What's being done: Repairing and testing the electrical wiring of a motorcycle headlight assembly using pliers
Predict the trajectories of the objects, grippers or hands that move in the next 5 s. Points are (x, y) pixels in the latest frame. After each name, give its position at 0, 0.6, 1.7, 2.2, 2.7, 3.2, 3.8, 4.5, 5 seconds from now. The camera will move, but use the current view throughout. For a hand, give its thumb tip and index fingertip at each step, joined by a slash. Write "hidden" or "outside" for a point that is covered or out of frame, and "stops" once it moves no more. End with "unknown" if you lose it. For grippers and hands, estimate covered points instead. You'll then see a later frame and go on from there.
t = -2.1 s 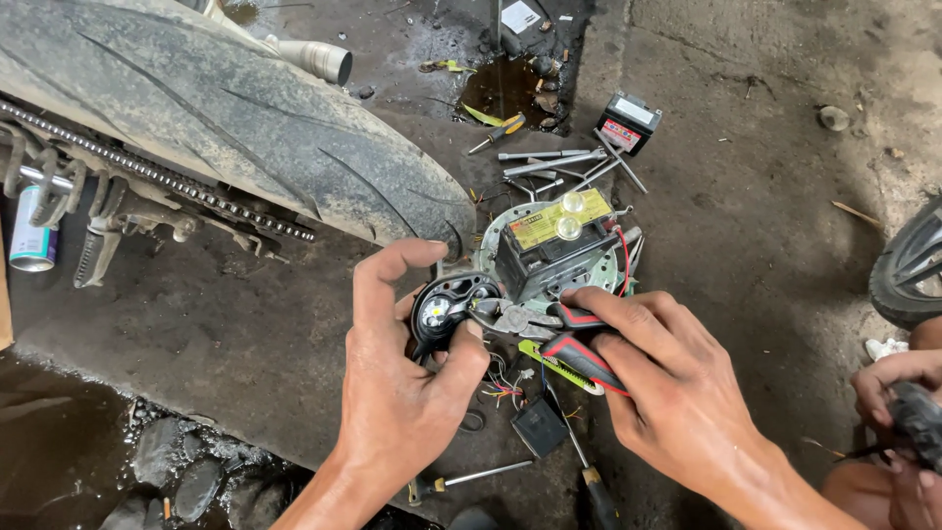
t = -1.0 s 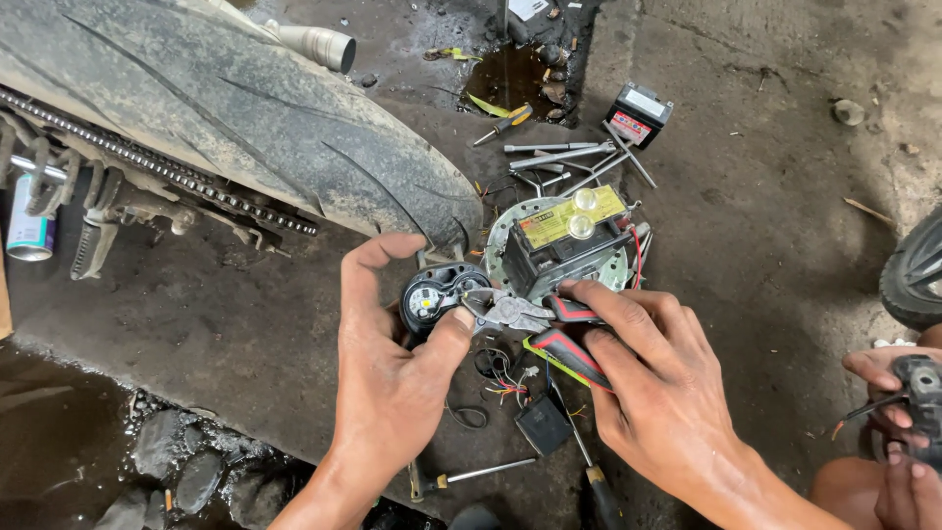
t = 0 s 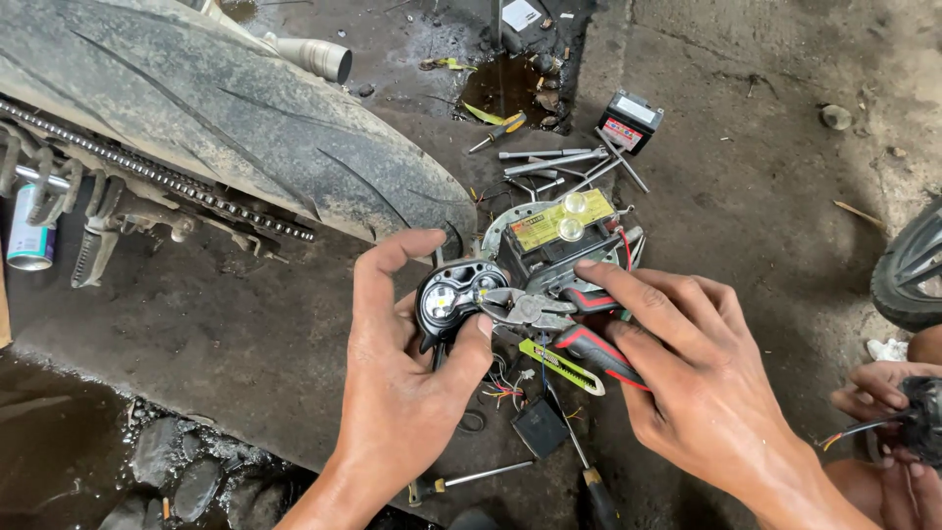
black twin-LED headlight with cable: (459, 296) (474, 311) (477, 302) (478, 283) (494, 266) (499, 278) (497, 330) (502, 327) (502, 364)
red and black handled cutting pliers: (559, 321) (563, 328) (590, 315) (518, 417) (529, 416) stops
left hand: (481, 325)/(440, 249) (492, 331)/(456, 267) (499, 333)/(446, 256) (461, 325)/(428, 257) (495, 317)/(447, 278) (499, 318)/(461, 230) (504, 350)/(520, 309) (547, 363)/(520, 328) (554, 355)/(555, 341)
right hand: (628, 344)/(619, 355) (639, 350)/(601, 339) (650, 373)/(589, 340) (566, 441)/(557, 430) (539, 367)/(519, 360) (575, 357)/(571, 343) (619, 351)/(625, 378) (622, 354)/(628, 333) (586, 331)/(589, 319)

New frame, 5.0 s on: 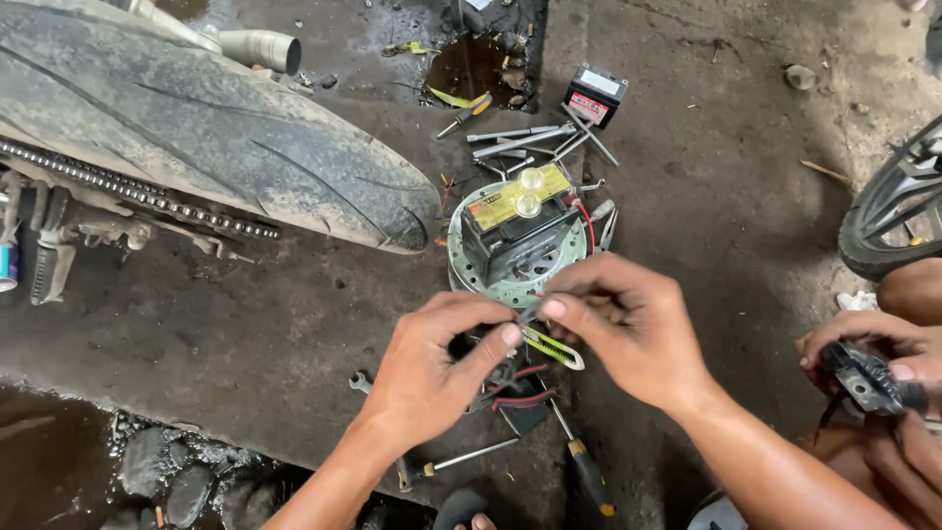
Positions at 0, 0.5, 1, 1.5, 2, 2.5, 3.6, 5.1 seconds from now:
black twin-LED headlight with cable: (467, 346) (458, 366) (416, 345) (445, 343) (432, 342) (432, 339) hidden (510, 399)
red and black handled cutting pliers: (511, 392) (505, 403) (514, 321) (518, 294) (506, 297) (503, 301) (528, 330) (596, 275)
left hand: (515, 333)/(518, 319) (462, 311)/(475, 303) (416, 281)/(417, 263) (449, 284)/(451, 271) (440, 277)/(448, 273) (425, 278)/(436, 276) (479, 310)/(445, 342) (529, 332)/(528, 333)
right hand: (547, 307)/(550, 295) (532, 407)/(507, 386) (513, 350)/(518, 355) (517, 324)/(539, 312) (513, 324)/(533, 306) (503, 328)/(528, 316) (521, 364)/(551, 368) (550, 331)/(537, 319)

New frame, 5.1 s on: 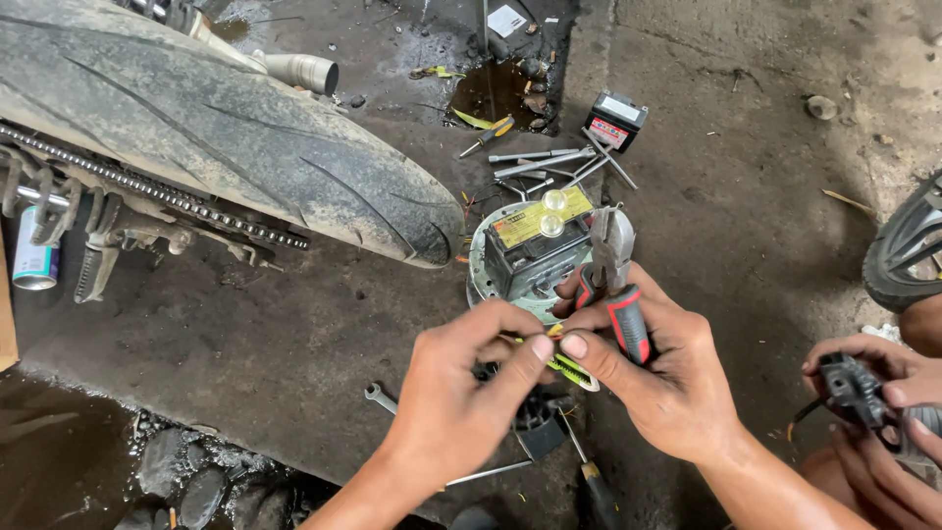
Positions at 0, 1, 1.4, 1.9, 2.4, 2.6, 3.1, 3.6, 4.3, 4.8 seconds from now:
black twin-LED headlight with cable: (530, 409) (514, 416) (518, 420) (519, 411) (517, 410) (508, 402) (484, 381) (487, 377) (499, 377) (497, 374)
red and black handled cutting pliers: (618, 291) (603, 285) (586, 296) (583, 291) (583, 291) (580, 290) (579, 311) (581, 312) (578, 313) (602, 292)
left hand: (550, 344)/(549, 346) (549, 349)/(539, 353) (552, 355)/(541, 364) (529, 334)/(530, 340) (547, 354)/(553, 347) (544, 352)/(544, 361) (496, 323)/(497, 323) (491, 310)/(495, 314) (507, 321)/(504, 313) (510, 321)/(495, 319)
right hand: (571, 344)/(558, 333) (570, 340)/(566, 335) (565, 349)/(557, 350) (565, 345)/(553, 335) (566, 329)/(562, 324) (563, 333)/(557, 336) (620, 336)/(579, 316) (624, 330)/(602, 323) (609, 329)/(601, 325) (613, 326)/(574, 310)

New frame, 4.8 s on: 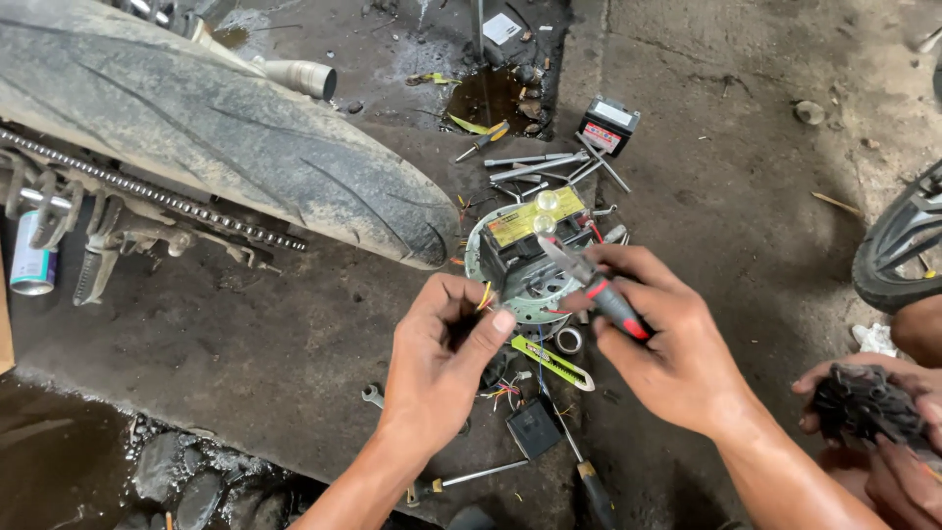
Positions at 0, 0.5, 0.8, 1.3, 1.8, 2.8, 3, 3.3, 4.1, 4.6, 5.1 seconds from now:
black twin-LED headlight with cable: (493, 367) (518, 380) (533, 388) (525, 406) (514, 394) (526, 386) (530, 389) (533, 405) stops
red and black handled cutting pliers: (596, 287) (598, 290) (589, 307) (588, 292) (581, 295) (567, 296) (563, 296) (565, 300) (583, 269) (585, 270) (597, 261)
left hand: (506, 315)/(491, 313) (537, 340)/(537, 340) (545, 343)/(541, 348) (543, 353)/(550, 322) (525, 338)/(542, 330) (533, 344)/(540, 333) (546, 351)/(549, 332) (541, 345)/(545, 345) (543, 339)/(540, 339) (524, 300)/(518, 343) (548, 331)/(548, 327)
right hand: (607, 320)/(568, 304) (567, 330)/(558, 314) (565, 335)/(558, 321) (566, 321)/(562, 314) (563, 324)/(568, 320) (547, 338)/(549, 328) (553, 330)/(553, 325) (553, 336)/(549, 335) (565, 308)/(562, 310) (567, 310)/(563, 303) (576, 301)/(573, 302)

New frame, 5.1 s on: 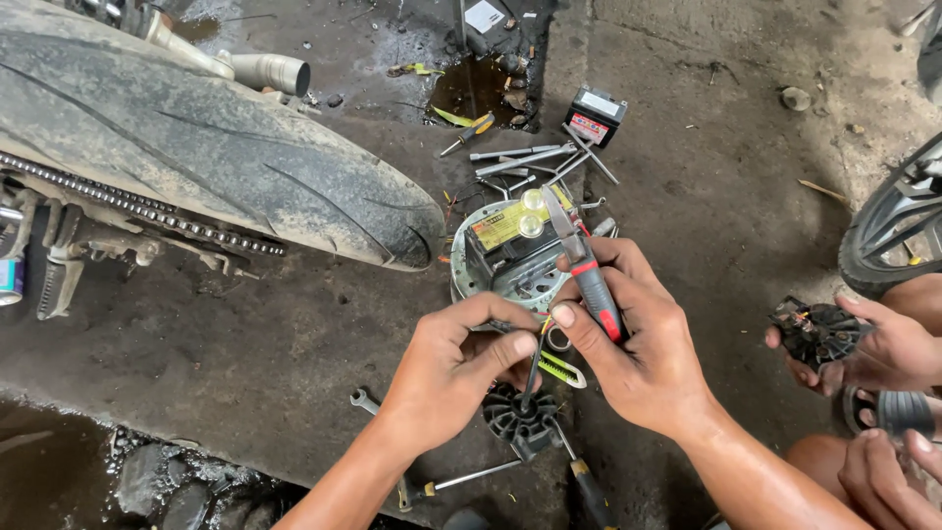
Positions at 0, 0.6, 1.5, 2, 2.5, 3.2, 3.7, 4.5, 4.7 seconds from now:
black twin-LED headlight with cable: (518, 412) (508, 398) (506, 398) (505, 380) (525, 378) (482, 368) (456, 329) (467, 372) (463, 364)
red and black handled cutting pliers: (583, 265) (581, 273) (591, 268) (578, 271) (588, 253) (557, 246) (533, 275) (505, 446) (505, 446)
left hand: (534, 340)/(534, 335) (503, 295)/(502, 330) (522, 337)/(517, 281) (515, 329)/(522, 333) (528, 353)/(530, 335) (492, 338)/(498, 335) (429, 298)/(436, 291) (456, 328)/(448, 315) (456, 324)/(457, 308)
right hand: (562, 308)/(559, 308) (562, 318)/(557, 312) (572, 312)/(566, 304) (560, 315)/(561, 316) (565, 294)/(562, 293) (531, 291)/(529, 282) (512, 309)/(534, 325) (537, 373)/(539, 358) (565, 336)/(579, 326)

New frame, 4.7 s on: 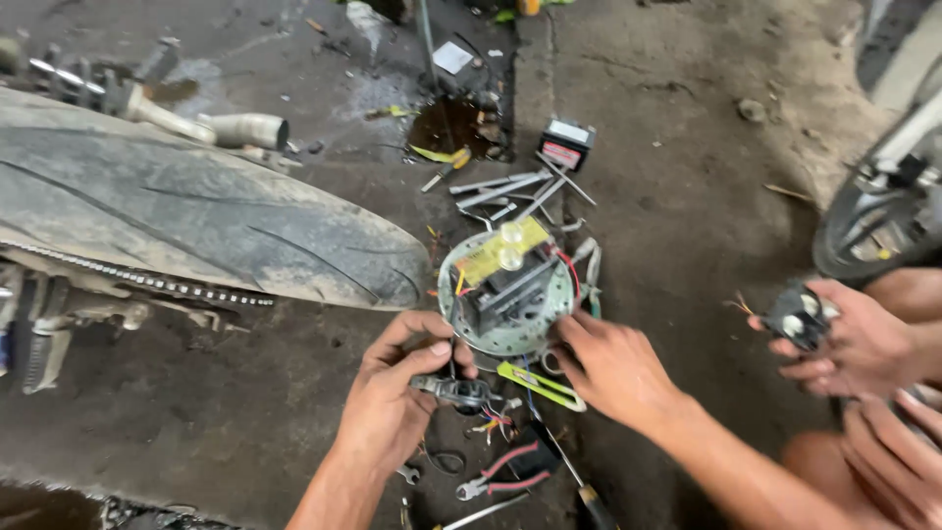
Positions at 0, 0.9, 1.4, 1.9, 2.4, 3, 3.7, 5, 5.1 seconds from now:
black twin-LED headlight with cable: (456, 392) (489, 359) (491, 355) (500, 340) (521, 321) (531, 340) (554, 417) (569, 390) (552, 361)
red battery test wire: (575, 283) (592, 276) (600, 282) (600, 286) (613, 275) (587, 277) (567, 289) (590, 275) (574, 265)
left hand: (446, 352)/(446, 336) (478, 321)/(475, 288) (480, 323)/(470, 304) (478, 313)/(464, 297) (498, 324)/(473, 303) (505, 336)/(491, 316) (542, 364)/(513, 337) (559, 380)/(565, 373) (531, 356)/(540, 343)
right hand: (557, 353)/(569, 342) (551, 345)/(547, 334) (561, 346)/(562, 332) (563, 357)/(565, 358) (576, 337)/(573, 333) (566, 342)/(560, 344) (559, 339)/(558, 342) (594, 312)/(587, 303) (574, 362)/(557, 297)

